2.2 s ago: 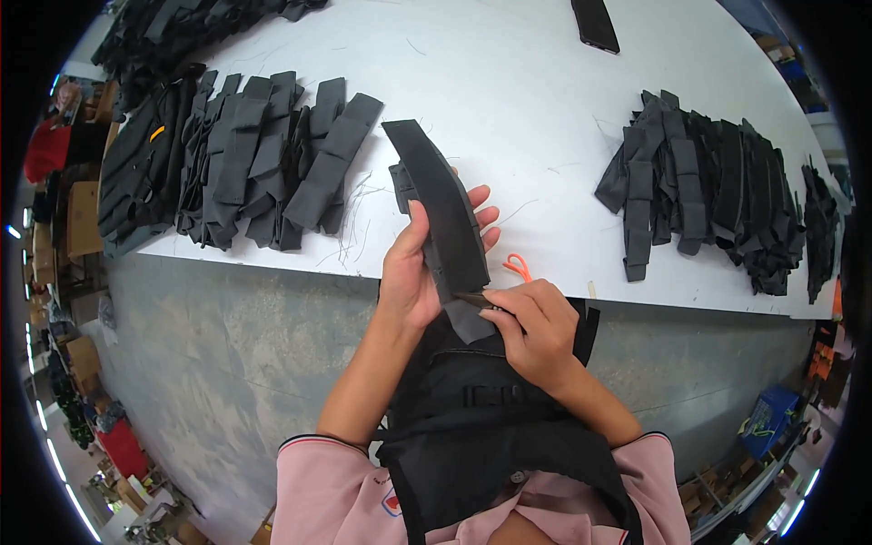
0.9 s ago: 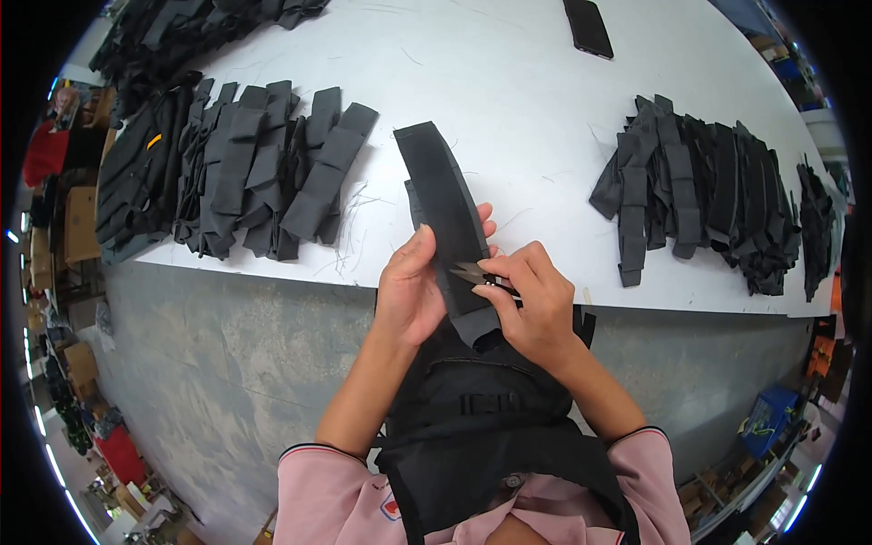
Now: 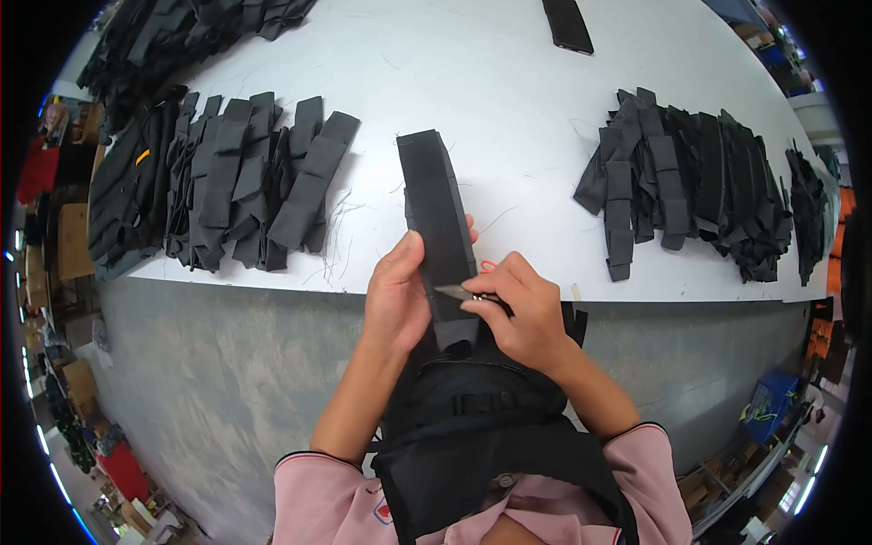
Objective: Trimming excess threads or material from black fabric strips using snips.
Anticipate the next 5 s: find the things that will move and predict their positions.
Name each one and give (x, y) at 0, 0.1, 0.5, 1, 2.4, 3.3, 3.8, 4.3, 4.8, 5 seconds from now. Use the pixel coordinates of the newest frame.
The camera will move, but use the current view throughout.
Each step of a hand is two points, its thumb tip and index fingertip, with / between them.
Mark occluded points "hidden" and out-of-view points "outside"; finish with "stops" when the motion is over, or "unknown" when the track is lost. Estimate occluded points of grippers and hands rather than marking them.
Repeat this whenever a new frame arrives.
dark gray fabric strip: (440, 237) (436, 242) (443, 243) (444, 248) (440, 254) (418, 249) (417, 251) (415, 254) (446, 254) (453, 282)
thread snips with orange cord: (476, 296) (505, 285) (505, 278) (498, 285) (473, 300) (487, 336) (482, 340) (473, 347) (496, 314) (501, 302)
left hand: (411, 228)/(449, 216) (408, 229)/(442, 217) (414, 229)/(445, 218) (419, 233)/(450, 229) (425, 241)/(450, 262) (427, 240)/(428, 261) (423, 242)/(424, 264) (411, 238)/(417, 263) (418, 244)/(455, 252) (438, 257)/(463, 240)
right hand: (472, 301)/(474, 284) (498, 290)/(506, 275) (496, 286)/(506, 266) (502, 293)/(507, 276) (472, 308)/(481, 292) (481, 348)/(484, 327) (470, 354)/(474, 333) (474, 355)/(474, 336) (468, 317)/(479, 286) (461, 331)/(462, 311)

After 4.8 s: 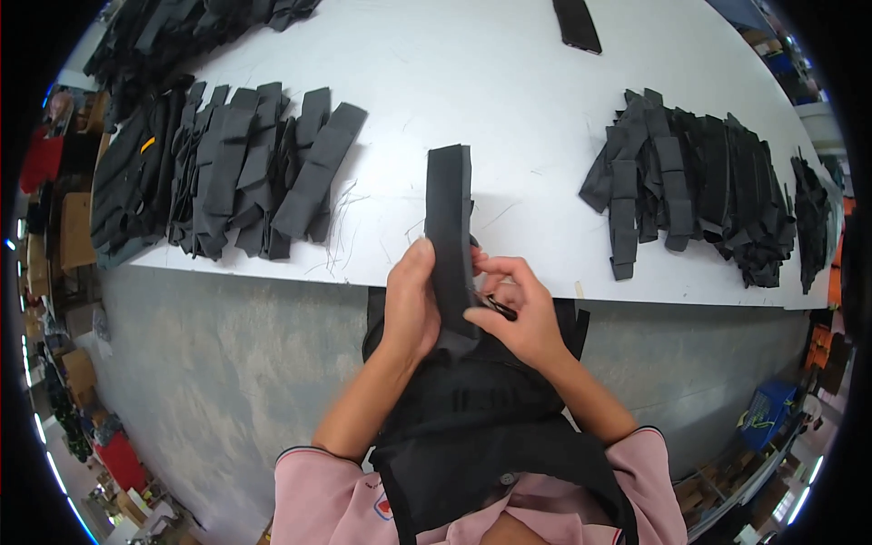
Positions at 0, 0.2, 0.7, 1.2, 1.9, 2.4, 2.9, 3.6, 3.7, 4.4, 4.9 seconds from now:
dark gray fabric strip: (451, 245) (457, 274) (464, 272) (458, 274) (463, 277) (480, 294) (476, 302) (481, 297) (483, 298) (483, 270) (448, 251)
thread snips with orange cord: (499, 308) (504, 295) (519, 259) (525, 265) (494, 258) (530, 229) (543, 226) (544, 242) (547, 242) (559, 250) (563, 252)
left hand: (423, 235)/(460, 244) (442, 247)/(468, 232) (459, 252)/(474, 246) (464, 269)/(469, 256) (479, 278)/(481, 265) (470, 257)/(498, 227) (487, 253)/(504, 240) (497, 251)/(507, 240) (499, 252)/(510, 242) (496, 274)/(501, 247) (479, 277)/(493, 234)
right hand: (471, 310)/(482, 279) (463, 324)/(465, 303) (516, 263)/(524, 240) (522, 268)/(526, 252) (500, 266)/(500, 249) (504, 243)/(504, 235) (525, 231)/(530, 207) (536, 249)/(546, 235) (535, 245)/(545, 231) (549, 253)/(556, 236) (550, 255)/(563, 238)

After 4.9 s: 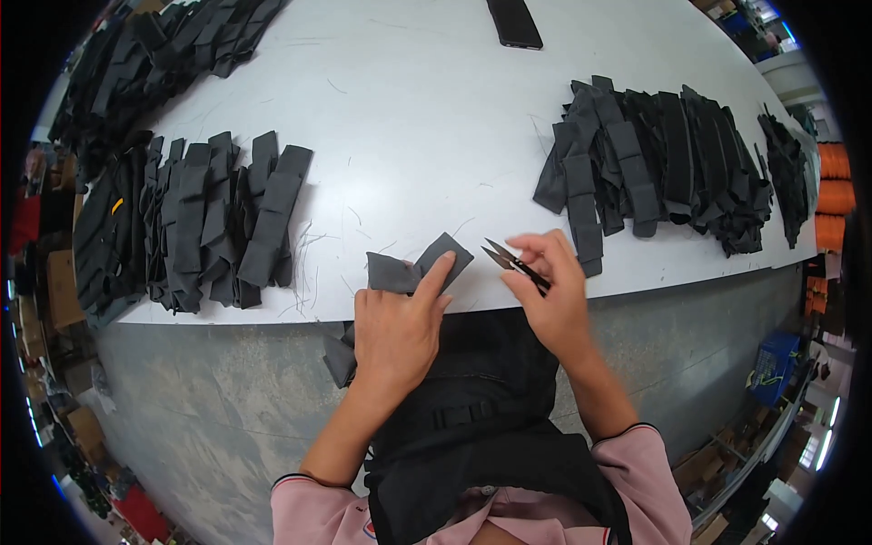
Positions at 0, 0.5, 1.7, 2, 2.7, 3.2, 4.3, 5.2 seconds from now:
dark gray fabric strip: (402, 281) (443, 301) (423, 278) (427, 284) (430, 288) (426, 294) (416, 281) (425, 288)
thread snips with orange cord: (515, 264) (486, 219) (448, 279) (460, 275) (490, 319) (449, 299) (462, 305) (466, 268)
left hand: (438, 301)/(443, 256) (449, 306)/(460, 288) (428, 293)/(415, 271) (438, 293)/(428, 276) (446, 290)/(434, 285) (435, 303)/(436, 296) (408, 283)/(423, 272) (421, 291)/(431, 279)
right hand: (502, 270)/(513, 249) (459, 237)/(463, 233) (456, 292)/(451, 270) (460, 280)/(463, 263) (463, 317)/(457, 295) (447, 311)/(446, 286) (459, 312)/(460, 293) (466, 275)/(471, 256)

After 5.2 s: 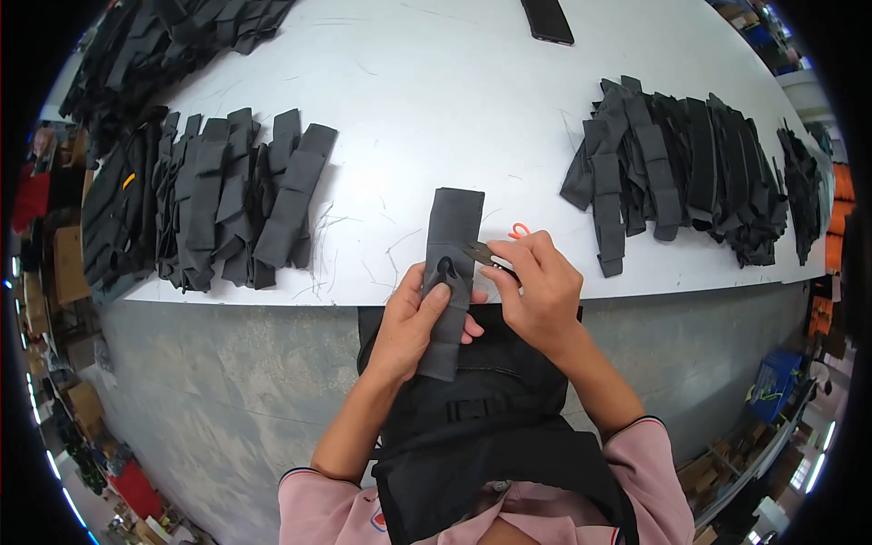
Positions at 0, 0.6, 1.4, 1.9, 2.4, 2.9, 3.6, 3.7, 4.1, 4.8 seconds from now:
dark gray fabric strip: (450, 278) (449, 279) (458, 285) (400, 233) (401, 232) (406, 235) (397, 250) (410, 244) stops
thread snips with orange cord: (493, 260) (503, 264) (472, 261) (477, 313) (467, 325) (444, 329) (446, 399) (433, 360) (465, 310) (465, 310)
left hand: (446, 281)/(455, 269) (445, 281)/(454, 269) (459, 295)/(463, 280) (378, 217)/(406, 216) (381, 212)/(406, 215) (384, 212)/(410, 215) (380, 213)/(409, 220) (397, 214)/(418, 221) (400, 216)/(417, 223) (399, 221)/(419, 227)
right hand: (492, 267)/(499, 249) (504, 265)/(507, 251) (489, 273)/(477, 250) (482, 324)/(482, 306) (465, 331)/(466, 313) (452, 339)/(447, 322) (451, 372)/(433, 369) (448, 358)/(429, 350) (468, 320)/(460, 295) (467, 319)/(467, 297)

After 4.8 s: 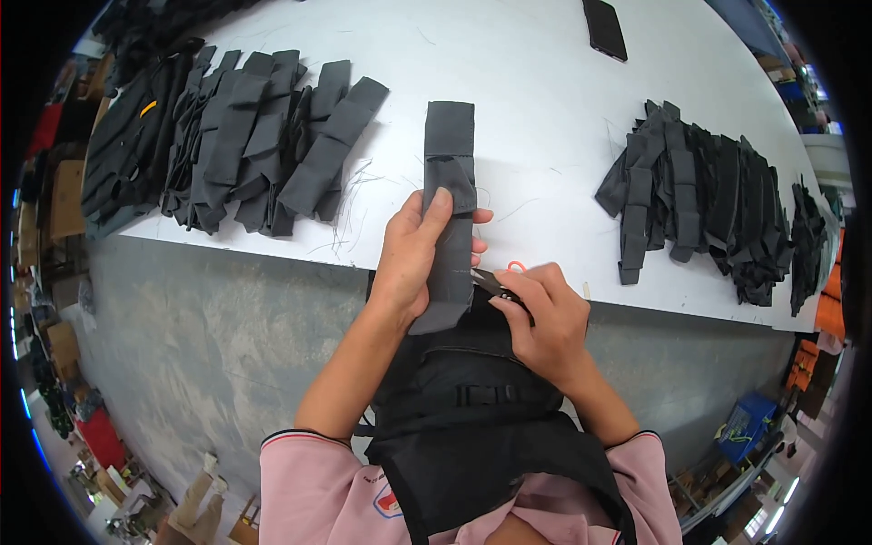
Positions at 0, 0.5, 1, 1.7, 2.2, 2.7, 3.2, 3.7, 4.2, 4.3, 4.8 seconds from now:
dark gray fabric strip: (452, 218) (450, 218) (433, 210) (424, 204) (435, 206) (465, 222) (468, 233) (488, 254) (449, 265) stops
thread snips with orange cord: (499, 289) (476, 284) (496, 282) (494, 320) (531, 266) (501, 286) (495, 259) (553, 181) (552, 253) (526, 257) (525, 260)
left hand: (448, 187)/(462, 199) (436, 187)/(462, 199) (418, 182)/(448, 190) (397, 185)/(436, 191) (409, 183)/(448, 195) (435, 195)/(477, 209) (441, 212)/(478, 215) (489, 273)/(486, 257) (463, 244)/(467, 222) (460, 245)/(468, 223) (466, 255)/(471, 235)
right hand: (498, 299)/(504, 276) (478, 295)/(484, 274) (486, 292)/(495, 266) (466, 301)/(475, 304) (509, 280)/(516, 280) (496, 281)/(475, 247) (498, 259)/(484, 220) (526, 184)/(523, 190) (524, 248)/(530, 229) (517, 266)/(530, 237) (513, 267)/(522, 245)

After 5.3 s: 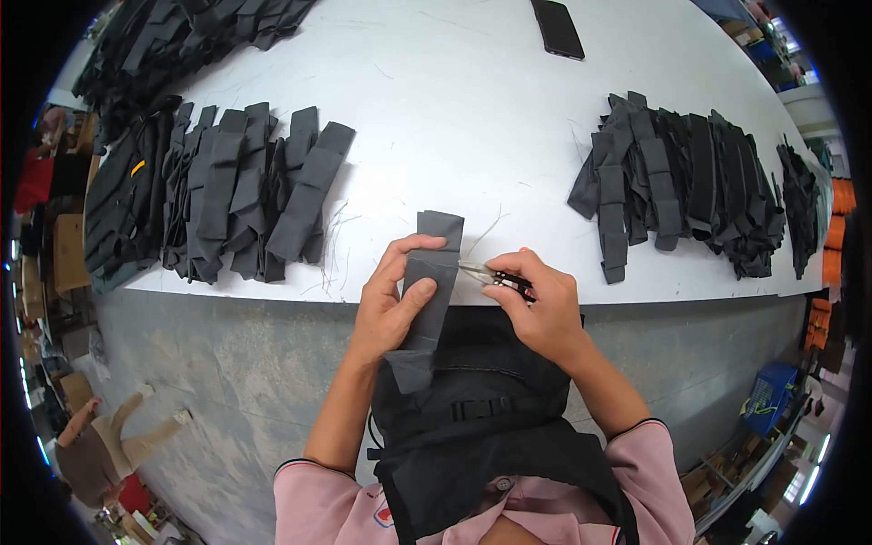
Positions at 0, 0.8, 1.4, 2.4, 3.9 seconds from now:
dark gray fabric strip: (429, 294) (432, 292) (441, 292) (454, 254) (458, 276)
thread snips with orange cord: (496, 278) (477, 277) (484, 271) (501, 251) (494, 267)
left hand: (435, 279)/(442, 262) (441, 291)/(448, 268) (462, 304)/(463, 270) (452, 276)/(450, 273) (444, 264)/(446, 287)
right hand: (491, 282)/(497, 265) (478, 288)/(480, 265) (476, 279)/(475, 264) (475, 266)/(473, 258) (460, 267)/(469, 254)

